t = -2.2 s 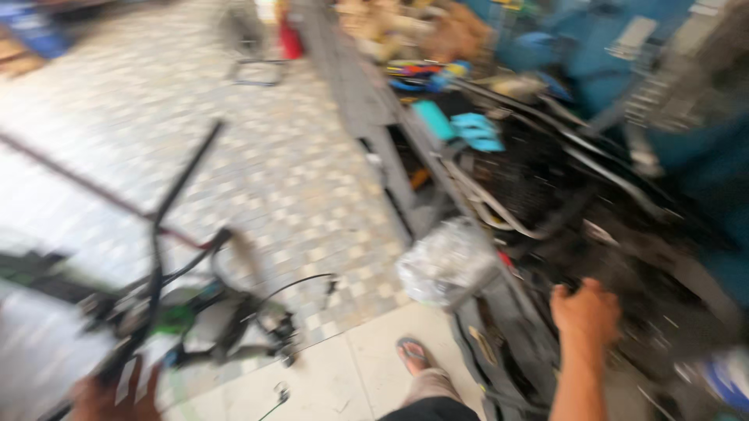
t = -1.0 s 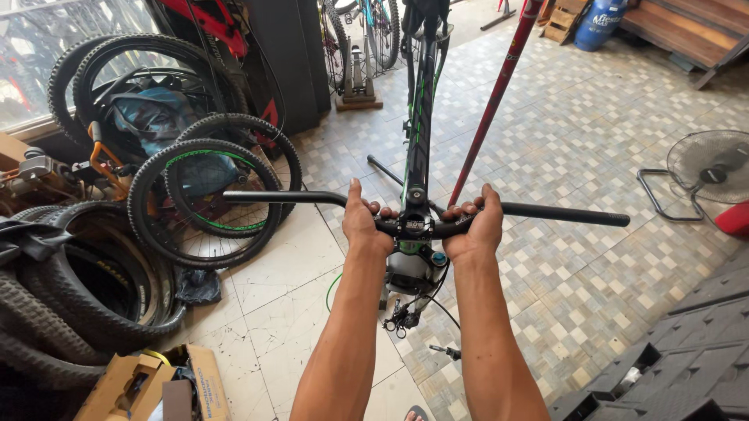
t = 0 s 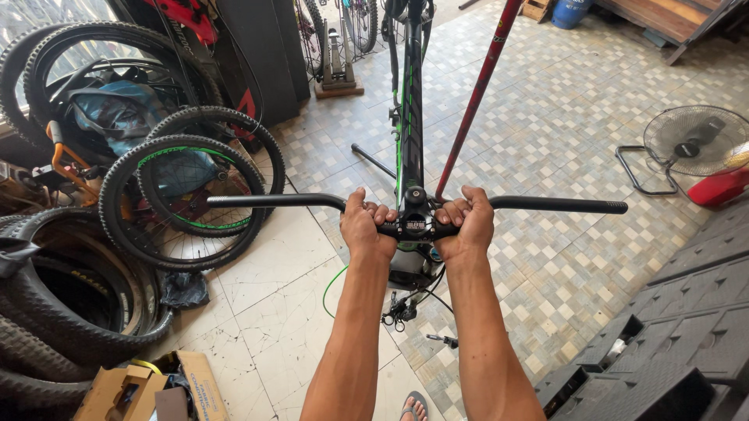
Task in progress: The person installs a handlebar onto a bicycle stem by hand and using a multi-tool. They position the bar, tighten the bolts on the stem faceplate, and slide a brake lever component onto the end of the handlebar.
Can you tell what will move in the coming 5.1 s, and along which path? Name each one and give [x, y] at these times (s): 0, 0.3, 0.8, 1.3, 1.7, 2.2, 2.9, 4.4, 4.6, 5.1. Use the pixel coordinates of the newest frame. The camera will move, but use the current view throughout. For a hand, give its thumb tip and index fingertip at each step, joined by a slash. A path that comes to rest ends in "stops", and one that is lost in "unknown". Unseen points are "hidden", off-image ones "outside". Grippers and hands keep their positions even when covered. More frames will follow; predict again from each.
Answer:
left hand: [358, 189]/[359, 204] [360, 191]/[358, 207] [362, 191]/[358, 207] [363, 186]/[356, 211] [333, 174]/[347, 191] [322, 169]/[339, 192] [330, 176]/[339, 198] [295, 173]/[309, 191] [292, 169]/[309, 187] [338, 229]/[312, 197]
right hand: [468, 186]/[474, 206] [464, 188]/[473, 208] [463, 190]/[473, 212] [467, 191]/[478, 209] [509, 176]/[499, 187] [515, 169]/[500, 186] [496, 178]/[503, 195] [542, 188]/[550, 190] [547, 182]/[550, 191] [511, 232]/[546, 227]

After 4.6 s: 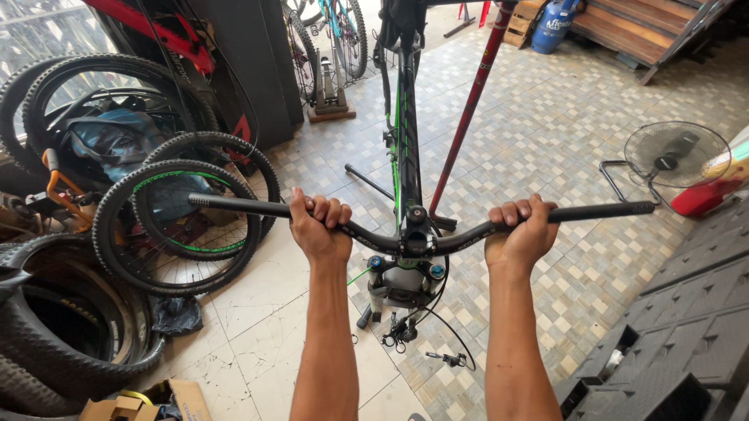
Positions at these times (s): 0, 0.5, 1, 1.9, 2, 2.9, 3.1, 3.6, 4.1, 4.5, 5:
black riser handlebar: [415, 248] [405, 244] [410, 240] [409, 243] [409, 245] [410, 243] [413, 241] [418, 271] [402, 258] stops
left hand: [292, 190]/[309, 206] [338, 246]/[312, 216] [384, 261]/[345, 236] [383, 263]/[343, 248] [382, 263]/[341, 248] [383, 262]/[340, 247] [384, 264]/[348, 240] [211, 260]/[191, 215] outside outside outside
right hand: [535, 195]/[538, 203] [504, 243]/[537, 237] [454, 250]/[488, 238] [451, 250]/[480, 237] [451, 252]/[479, 237] [453, 254]/[483, 235] [459, 254]/[487, 230] outside outside outside outside

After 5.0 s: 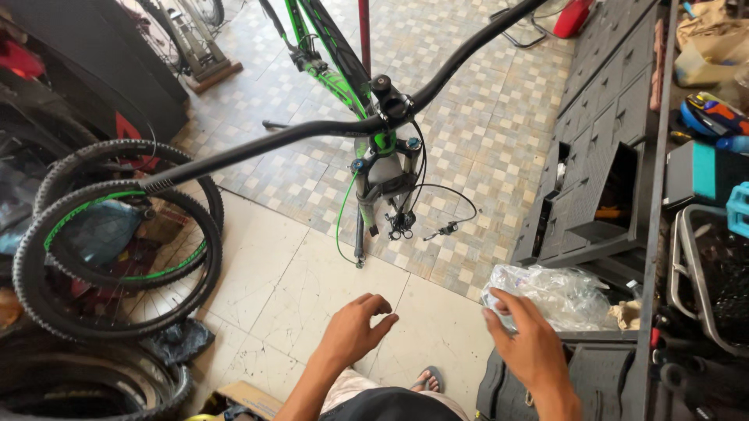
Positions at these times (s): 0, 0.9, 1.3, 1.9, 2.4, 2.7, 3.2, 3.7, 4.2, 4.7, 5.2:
yellow folding multi-tool: hidden hidden hidden hidden hidden hidden outside outside [695, 337] [429, 218] [417, 205]
left hand: [396, 319]/[388, 314] [378, 285]/[372, 282] [386, 280]/[380, 278] [396, 280]/[390, 277] [395, 278]/[391, 275] [405, 272]/[402, 261] [551, 319]/[552, 307] [746, 416]/[744, 398] [622, 258]/[615, 245] [398, 173]/[407, 168] [388, 156]/[400, 157]
right hand: [488, 316]/[495, 293] [430, 285]/[438, 265] [440, 285]/[447, 266] [453, 289]/[460, 273] [456, 289]/[463, 273] [482, 309]/[490, 292] outside outside [722, 332]/[694, 301] [431, 199]/[411, 198] [417, 187]/[401, 188]

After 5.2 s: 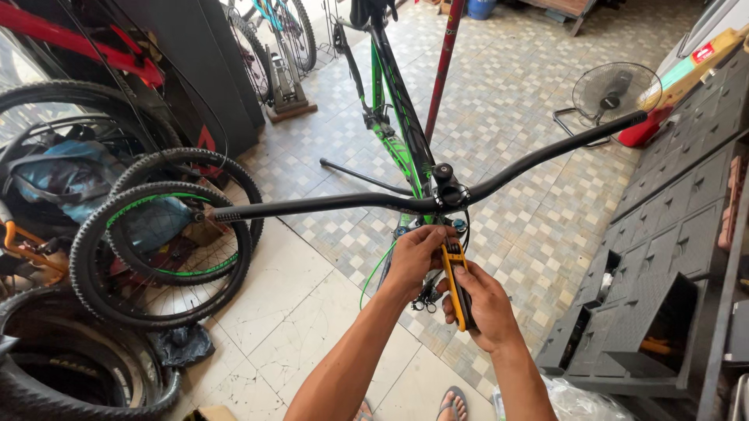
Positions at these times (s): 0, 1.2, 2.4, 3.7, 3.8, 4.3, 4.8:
yellow folding multi-tool: [458, 287] [463, 281] [470, 265] [498, 273] [500, 269] [481, 251] [491, 267]
left hand: [441, 231]/[452, 235] [443, 223]/[446, 234] [442, 223]/[460, 227] [472, 215]/[481, 226] stops
right hand: [462, 271]/[446, 266] [470, 258]/[437, 258] [461, 273]/[480, 260] [505, 251]/[486, 243] [517, 252]/[485, 250] [478, 262]/[503, 250] [487, 277]/[496, 273]

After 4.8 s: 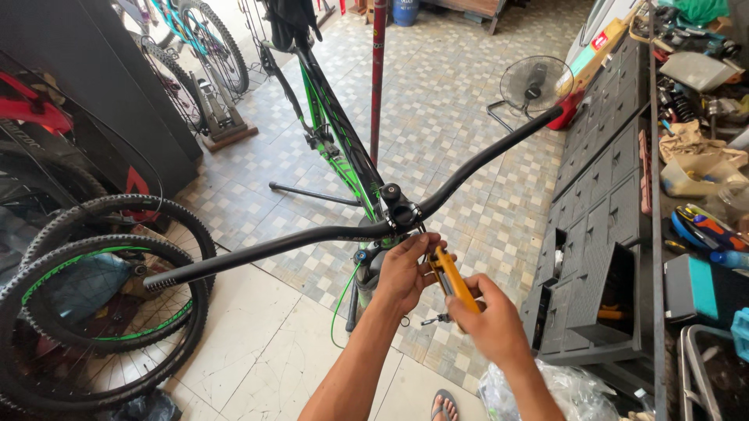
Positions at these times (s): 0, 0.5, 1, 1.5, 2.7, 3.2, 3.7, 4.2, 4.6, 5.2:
yellow folding multi-tool: [455, 284] [455, 289] [455, 295] [460, 287] [427, 278] [431, 296] [435, 307] [418, 289] [462, 295] [457, 287]
left hand: [423, 237]/[436, 240] [423, 238]/[437, 241] [427, 238]/[438, 242] [423, 249]/[439, 256] [401, 246]/[414, 252] [399, 257]/[409, 263] [400, 252]/[410, 263] [396, 252]/[411, 255] [427, 248]/[438, 255] [430, 242]/[439, 250]
right hand: [453, 296]/[461, 290] [452, 294]/[448, 295] [464, 283]/[443, 288] [451, 301]/[465, 281] [438, 314]/[429, 262] [427, 316]/[430, 275] [451, 298]/[419, 293] [432, 313]/[428, 284] [458, 308]/[461, 283] [456, 288]/[454, 279]

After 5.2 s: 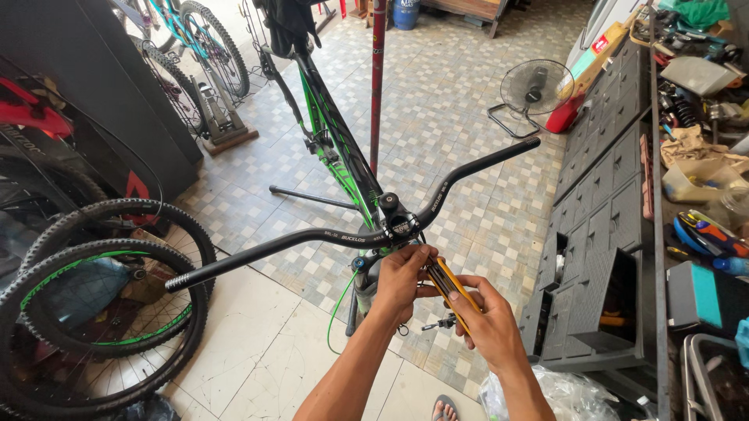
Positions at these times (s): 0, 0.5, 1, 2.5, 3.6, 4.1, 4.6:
yellow folding multi-tool: [453, 291] [449, 285] [447, 295] [454, 294] [479, 305] hidden hidden
left hand: [426, 246]/[435, 254] [421, 242]/[432, 248] [418, 240]/[429, 244] [418, 234]/[429, 240] [413, 259]/[429, 252] [335, 264]/[319, 228] [376, 254]/[358, 236]
right hand: [452, 293]/[451, 283] [452, 296]/[451, 273] [452, 292]/[445, 307] [470, 284]/[444, 281] [484, 330]/[496, 300] unknown

